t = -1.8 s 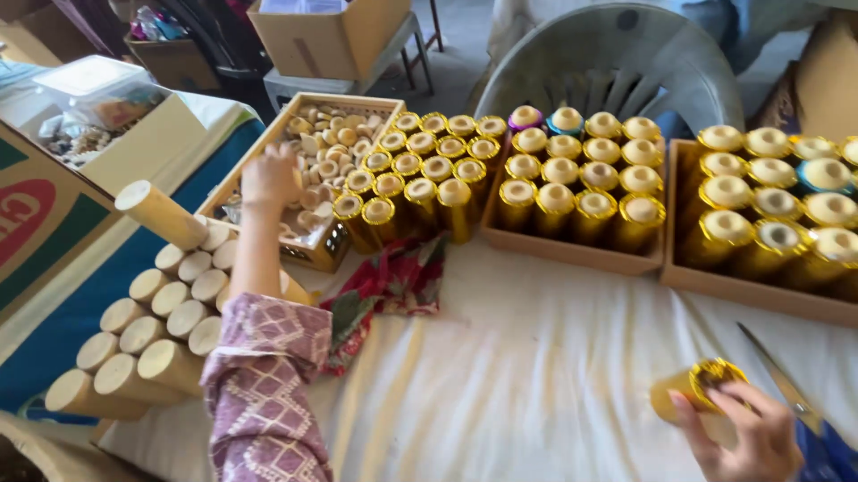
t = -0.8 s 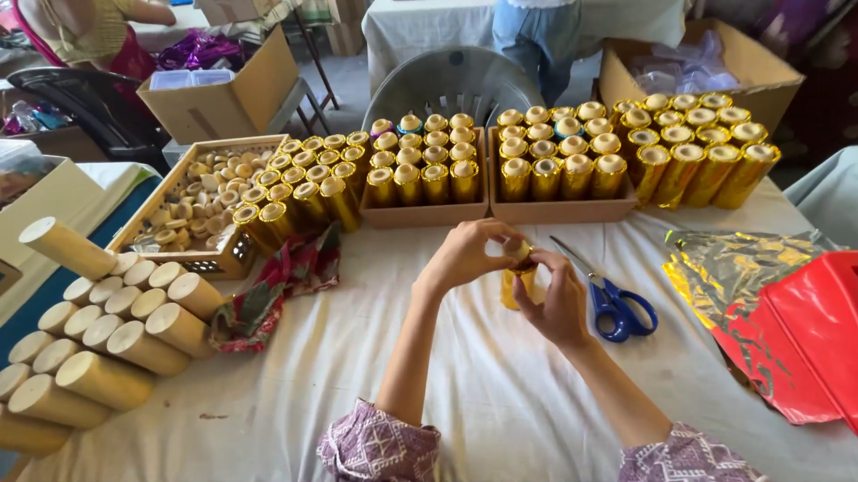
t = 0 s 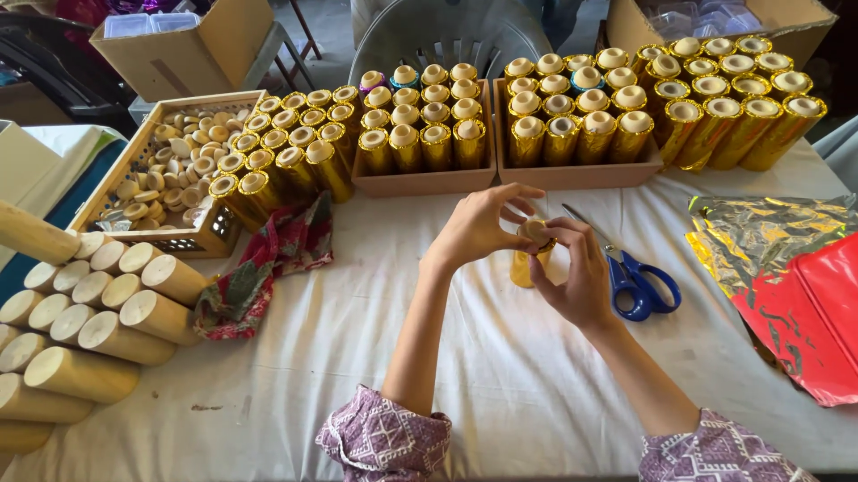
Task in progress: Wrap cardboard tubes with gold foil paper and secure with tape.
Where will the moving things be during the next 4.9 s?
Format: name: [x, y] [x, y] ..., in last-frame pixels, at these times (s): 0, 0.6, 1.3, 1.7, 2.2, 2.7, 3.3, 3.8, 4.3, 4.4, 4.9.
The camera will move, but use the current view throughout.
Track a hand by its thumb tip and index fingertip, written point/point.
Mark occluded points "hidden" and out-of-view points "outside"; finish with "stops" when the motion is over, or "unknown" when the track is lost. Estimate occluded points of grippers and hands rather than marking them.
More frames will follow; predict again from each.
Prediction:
round wooden cap: [534, 232] [536, 237] [533, 239] [534, 237] [536, 236] [536, 236] [531, 246] [547, 249] [542, 238] [542, 237] [532, 236]
red and green patterned cloth: [265, 265] [265, 265] [265, 265] [265, 265] [265, 265] [265, 265] [265, 265] [357, 283] [370, 297] stops
left hand: [537, 251]/[542, 196] [536, 227]/[528, 158] [534, 224]/[535, 217] [530, 222]/[531, 215] [513, 268]/[526, 229] [525, 283]/[529, 244] [421, 217]/[414, 201] [408, 258]/[405, 250] [537, 267]/[534, 206] [549, 268]/[546, 211] [535, 264]/[520, 226]
right hand: [531, 254]/[550, 229] [532, 254]/[551, 232] [530, 254]/[543, 234] [536, 250]/[543, 232] [521, 267]/[545, 232] [528, 257]/[546, 241] [515, 268]/[551, 244] [526, 267]/[560, 245] [527, 264]/[574, 222] [525, 263]/[576, 217] [512, 285]/[548, 249]

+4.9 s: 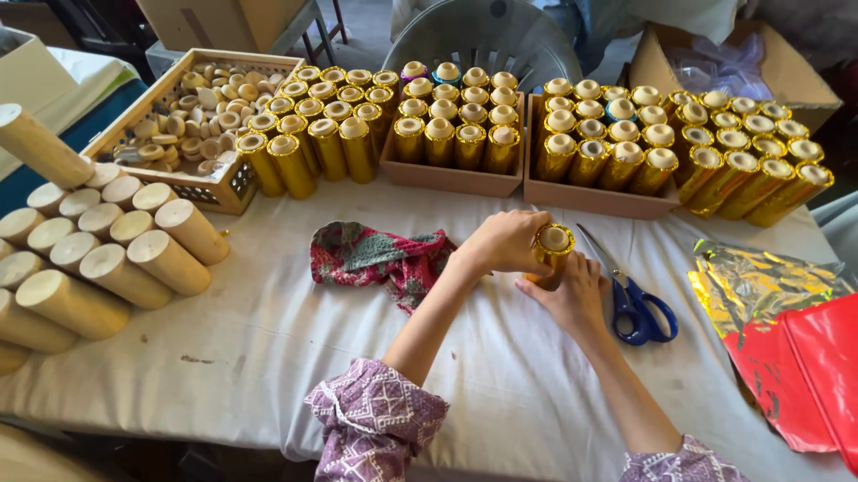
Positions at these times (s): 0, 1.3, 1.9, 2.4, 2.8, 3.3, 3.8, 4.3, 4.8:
gold foil-wrapped tube: [550, 256] [325, 169] stops
round wooden cap: [555, 238] [319, 149] stops
red and green patterned cloth: [383, 260] [383, 260] [383, 260] [383, 260] [383, 260] [383, 260] [414, 276] [556, 281] [547, 264]
gold foil scrap: hidden [200, 215] [200, 215] [215, 220] outside hidden hidden hidden hidden
left hand: [549, 268]/[539, 230] [339, 198]/[319, 195] [275, 185]/[262, 209] [244, 204]/[247, 204] outside outside [435, 262]/[426, 236] [495, 244]/[496, 223] [172, 157]/[121, 112]
right hand: [519, 288]/[559, 259] [519, 287]/[536, 268] [522, 293]/[540, 273] [526, 293]/[543, 273] [522, 294]/[539, 274] [526, 287]/[542, 268] [529, 293]/[546, 270] [560, 258]/[596, 226] [524, 295]/[528, 255]

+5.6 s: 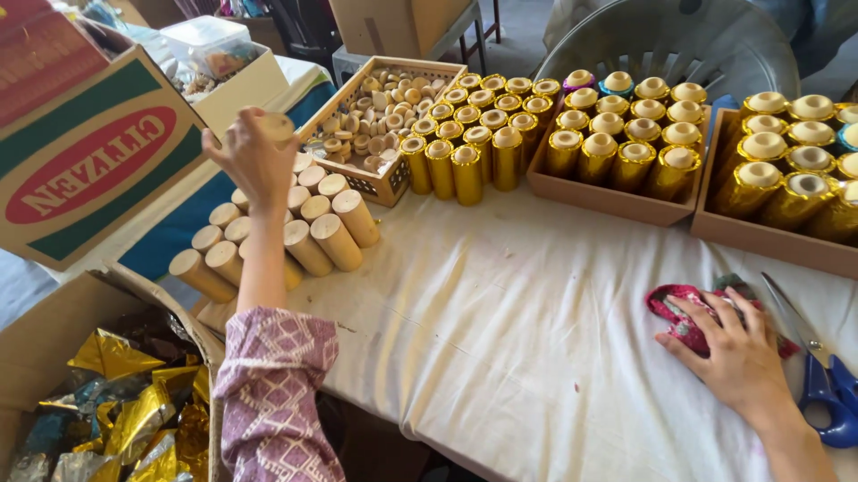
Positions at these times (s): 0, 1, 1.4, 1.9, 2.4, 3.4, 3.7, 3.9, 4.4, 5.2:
red and green patterned cloth: [704, 315] [720, 315] [717, 314] [677, 314] [744, 310] [717, 322] [685, 315] [728, 314] [764, 310] [809, 325]
bare beige tube: [275, 137] [668, 332] [687, 341] [701, 345] [716, 350] [701, 349] [702, 342] [702, 338] [718, 346] [737, 357]
left hand: [295, 133]/[259, 113] [679, 354]/[656, 287] [680, 366]/[662, 296] [672, 358]/[661, 322] [695, 380]/[687, 329] [697, 366]/[680, 320] [669, 354]/[667, 322] [690, 362]/[674, 319] [691, 367]/[681, 318] [708, 374]/[702, 322]
right hand: [664, 345]/[685, 301] [700, 329]/[734, 289] [694, 301]/[727, 302] [649, 336]/[693, 297] [731, 295]/[749, 304] [690, 327]/[732, 306] [660, 335]/[698, 301] [701, 320]/[740, 300] [741, 305]/[771, 309] [838, 303]/[814, 303]

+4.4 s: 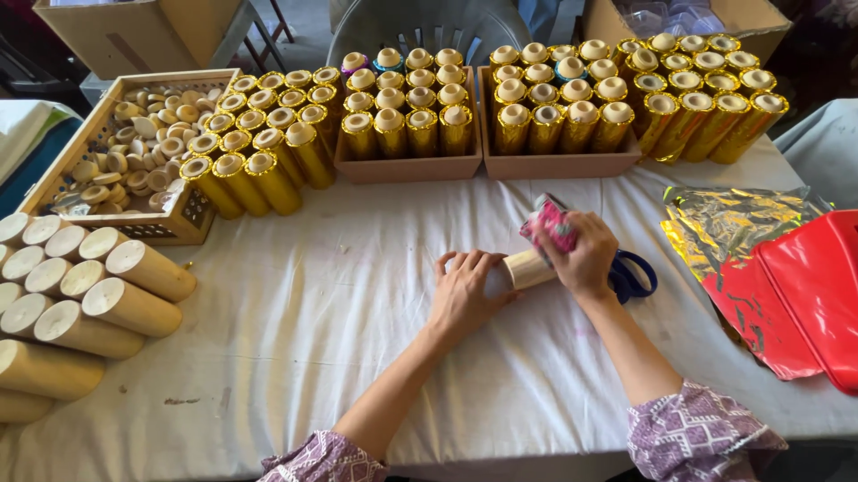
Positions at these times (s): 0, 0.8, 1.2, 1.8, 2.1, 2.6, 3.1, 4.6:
red and green patterned cloth: [550, 226] [580, 227] [582, 226] [524, 234] [562, 228] [521, 237] [583, 220] [575, 226]
bare beige tube: [531, 268] [541, 272] [514, 274] [515, 273] [531, 277] [510, 261] [528, 265] [537, 271]
left hand: [519, 293]/[500, 255] [528, 295]/[509, 253] [520, 289]/[490, 231] [490, 251]/[479, 239] [531, 299]/[509, 249] [506, 281]/[481, 227] [528, 289]/[516, 241] [532, 295]/[520, 255]
right hand: [532, 229]/[554, 224] [589, 203]/[578, 209] [598, 212]/[589, 219] [505, 244]/[527, 226] [555, 219]/[560, 220] [506, 247]/[532, 221] [607, 198]/[592, 197] [582, 203]/[571, 216]

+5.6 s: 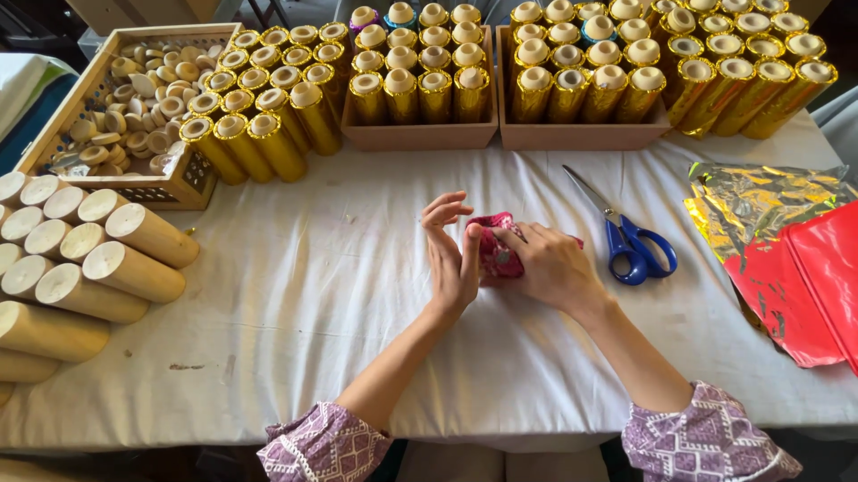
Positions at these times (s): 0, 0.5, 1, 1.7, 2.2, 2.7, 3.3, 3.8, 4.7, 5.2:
red and green patterned cloth: [499, 246] [546, 214] [510, 236] [536, 209] [554, 216] [521, 221] [555, 200] [537, 211] [586, 193] [546, 208]
bare beige tube: [532, 246] [522, 244] [521, 243] [520, 241] [538, 246] [542, 248] [547, 251] [521, 231] [544, 234] [537, 241]
left hand: [476, 223]/[457, 206] [505, 256]/[501, 215] [508, 268]/[499, 224] [517, 263]/[508, 223] [529, 261]/[509, 227] [523, 269]/[499, 222] [541, 277]/[515, 248] [528, 256]/[496, 211] [521, 258]/[506, 216] [526, 267]/[509, 222]
right hand: [485, 282]/[497, 233] [527, 211]/[558, 206] [495, 261]/[522, 215] [529, 222]/[548, 188] [542, 207]/[560, 209] [505, 250]/[535, 209] [568, 189]/[579, 195] [529, 248]/[533, 212] [572, 202]/[596, 181] [538, 207]/[559, 206]

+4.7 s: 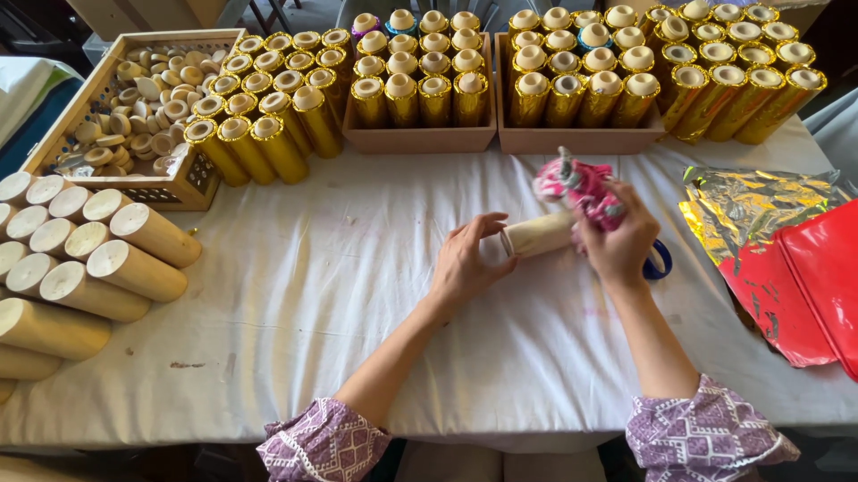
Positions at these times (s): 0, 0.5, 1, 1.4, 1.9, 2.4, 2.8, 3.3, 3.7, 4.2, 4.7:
red and green patterned cloth: [579, 195] [540, 211] [555, 207] [519, 214] [557, 208] [522, 211] [555, 208] [551, 206] [538, 219] [579, 200] [556, 198]
bare beige tube: [539, 236] [532, 243] [534, 245] [519, 244] [537, 256] [525, 247] [531, 248] [526, 239] [526, 251] [517, 236] [524, 238]
left hand: [516, 259]/[501, 218] [521, 268]/[505, 223] [528, 267]/[511, 229] [517, 265]/[504, 224] [531, 279]/[517, 241] [526, 265]/[508, 227] [523, 274]/[513, 231] [520, 263]/[494, 212] [526, 275]/[507, 227] [526, 256]/[489, 219] [523, 266]/[525, 202]
right hand: [566, 204]/[589, 183] [533, 209]/[553, 209] [548, 211]/[565, 211] [520, 215]/[547, 212] [556, 206]/[569, 216] [529, 207]/[551, 210] [561, 199]/[575, 200] [548, 213]/[564, 192] [523, 212]/[547, 210] [622, 177]/[602, 177] [546, 224]/[549, 196]

